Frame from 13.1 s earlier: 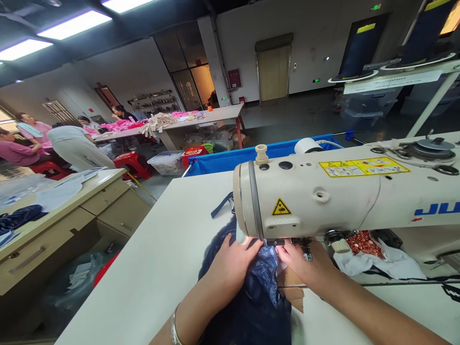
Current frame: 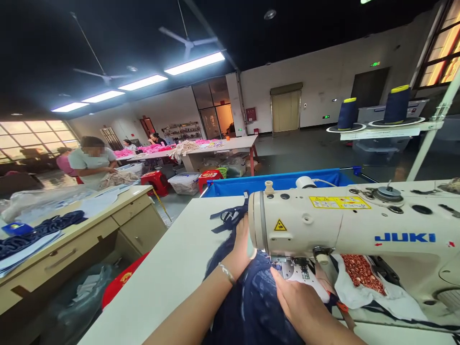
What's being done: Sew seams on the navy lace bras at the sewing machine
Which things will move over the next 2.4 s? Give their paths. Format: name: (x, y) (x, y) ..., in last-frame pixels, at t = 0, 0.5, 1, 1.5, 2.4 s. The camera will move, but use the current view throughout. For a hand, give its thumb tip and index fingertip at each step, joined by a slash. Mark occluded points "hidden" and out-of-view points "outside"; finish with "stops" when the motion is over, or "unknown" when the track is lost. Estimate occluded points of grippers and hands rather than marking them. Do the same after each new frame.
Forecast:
navy lace bra: (252, 297) (263, 298) (264, 303) (267, 308) (266, 312)
left hand: (257, 243)/(256, 221) (264, 271)/(275, 270) (264, 272)/(268, 268) (259, 266)/(269, 266) (264, 265)/(273, 264)
right hand: (283, 289)/(270, 269) (288, 265)/(285, 269) (288, 262)/(288, 269) (286, 261)/(288, 269) (286, 261)/(286, 265)

